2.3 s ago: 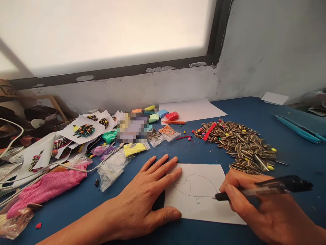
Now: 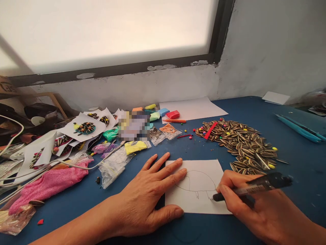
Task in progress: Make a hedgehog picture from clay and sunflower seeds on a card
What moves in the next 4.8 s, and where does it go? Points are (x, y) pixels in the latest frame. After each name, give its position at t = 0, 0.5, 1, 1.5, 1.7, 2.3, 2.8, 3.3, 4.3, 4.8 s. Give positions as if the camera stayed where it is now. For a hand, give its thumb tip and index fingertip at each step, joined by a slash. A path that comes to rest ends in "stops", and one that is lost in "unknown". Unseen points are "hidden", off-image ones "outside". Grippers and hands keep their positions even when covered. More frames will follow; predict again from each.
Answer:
black pen: (251, 189) (250, 185) hidden (241, 176) (237, 177) (229, 149) (227, 145) (227, 145) (227, 145) hidden
white card with hedgehog outline: (197, 186) (197, 186) (197, 186) (198, 182) (204, 187) (205, 188) (212, 189) (206, 185) (200, 190) (200, 190)
small bag of yellow clay: (136, 146) (136, 146) (136, 146) (136, 146) (136, 146) (136, 146) (136, 146) (136, 146) (163, 144) (181, 143)
right hand: (220, 182)/(232, 204) (220, 178)/(230, 199) (225, 167)/(217, 169) (231, 165)/(210, 153) (235, 163)/(211, 158) (232, 163)/(217, 159) (238, 165)/(217, 165) (241, 169)/(227, 179) (223, 158)/(213, 167) (203, 148)/(197, 155)

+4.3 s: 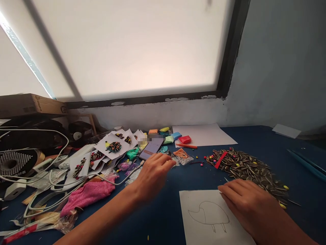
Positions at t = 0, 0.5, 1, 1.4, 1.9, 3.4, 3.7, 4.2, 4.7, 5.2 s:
small bag of yellow clay: (177, 171) (193, 172) (197, 181) (199, 186) (201, 192) (200, 193) (198, 196) (197, 194) (197, 191) (196, 189)
left hand: (167, 165)/(176, 169) (190, 164)/(193, 161) (205, 177)/(199, 183) (204, 182)/(199, 189) (205, 193)/(199, 192) (211, 191)/(206, 201) (212, 195)/(204, 201) (211, 194)/(207, 199) (212, 191)/(205, 197) (213, 191)/(204, 193)
right hand: (229, 191)/(221, 198) (212, 180)/(206, 185) (207, 174)/(207, 194) (205, 183)/(204, 191) (206, 189)/(211, 200) (207, 194)/(205, 199) (206, 196)/(200, 204) (205, 195)/(200, 200) (208, 194)/(200, 196) (207, 192)/(201, 199)

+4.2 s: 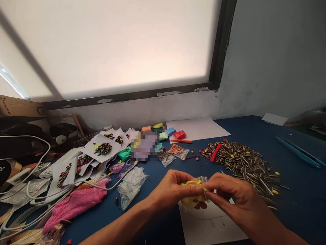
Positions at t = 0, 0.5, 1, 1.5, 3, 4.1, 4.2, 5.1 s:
small bag of yellow clay: (195, 191) (194, 188) (194, 187) (192, 185) (170, 164) stops
left hand: (210, 190)/(205, 194) (211, 187)/(203, 193) (212, 187)/(202, 189) (203, 192)/(194, 189) (208, 181)/(203, 190) (218, 192)/(209, 195) (215, 188)/(209, 196) (212, 182)/(204, 194)
right hand: (203, 190)/(198, 196) (206, 189)/(198, 192) (205, 187)/(199, 194) (205, 189)/(202, 195) (209, 179)/(204, 174) (205, 185)/(206, 198) (206, 184)/(202, 189) (206, 185)/(201, 181)

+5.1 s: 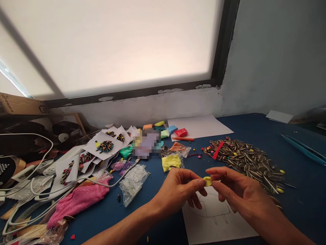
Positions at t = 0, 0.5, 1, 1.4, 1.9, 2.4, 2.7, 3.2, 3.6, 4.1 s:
small lump of yellow clay: (207, 181) (211, 190) (219, 194) (215, 192) (211, 190) (202, 204) (201, 201) (203, 193) (204, 185) (206, 187)
left hand: (216, 180)/(207, 193) (221, 186)/(209, 199) (209, 192)/(207, 198) (208, 178)/(206, 183) (206, 176)/(201, 177) (195, 183)/(194, 188) (194, 180)/(197, 183) (214, 193)/(208, 201) (208, 181)/(204, 193) (212, 186)/(207, 186)
right hand: (209, 183)/(204, 179) (210, 190)/(205, 194) (216, 187)/(218, 200) (216, 185)/(216, 200) (207, 187)/(206, 192) (204, 202)/(205, 211) (203, 199)/(202, 206) (206, 191)/(206, 198) (207, 191)/(204, 190) (207, 189)/(205, 191)

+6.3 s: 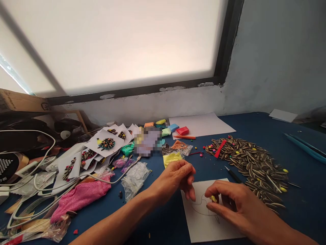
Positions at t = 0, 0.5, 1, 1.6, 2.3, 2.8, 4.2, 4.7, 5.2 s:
small bag of yellow clay: (173, 158) (173, 158) (173, 158) (176, 158) (192, 158) (201, 167) (199, 173) (199, 174) (195, 171)
small lump of yellow clay: (213, 199) (205, 209) stops
left hand: (200, 164)/(194, 174) (209, 178)/(194, 182) (201, 173)/(200, 170) (189, 169)/(193, 159) (186, 164)/(194, 151) (191, 169)/(205, 163) (197, 171)/(198, 183) (196, 169)/(197, 181) (196, 164)/(197, 177)
right hand: (208, 200)/(205, 204) (207, 207)/(205, 213) (210, 195)/(204, 196) (210, 187)/(208, 192) (205, 160)/(203, 165) (204, 167)/(201, 174) (201, 169)/(199, 173) (203, 176)/(201, 176) (202, 179)/(193, 172)

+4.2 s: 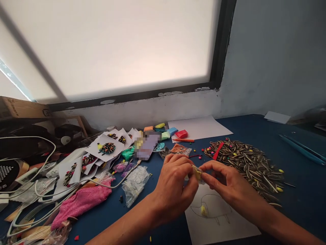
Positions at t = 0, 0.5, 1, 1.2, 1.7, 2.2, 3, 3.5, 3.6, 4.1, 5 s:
small bag of yellow clay: (197, 174) (196, 175) (193, 173) (196, 173) (192, 178) (183, 172) (164, 168) stops
left hand: (195, 172)/(196, 184) (194, 171)/(195, 182) (194, 166)/(195, 179) (199, 167)/(196, 176) (202, 169)/(196, 169) (186, 163)/(187, 169) (187, 173)/(193, 175) stops
right hand: (199, 171)/(198, 176) (201, 177)/(199, 177) (200, 180)/(191, 174) (200, 178)/(192, 179) (200, 175)/(196, 170) (204, 173)/(198, 170) (201, 157)/(198, 159) (198, 156)/(199, 151) (197, 158)/(198, 152) (192, 153)/(193, 147) (188, 147)/(188, 141)

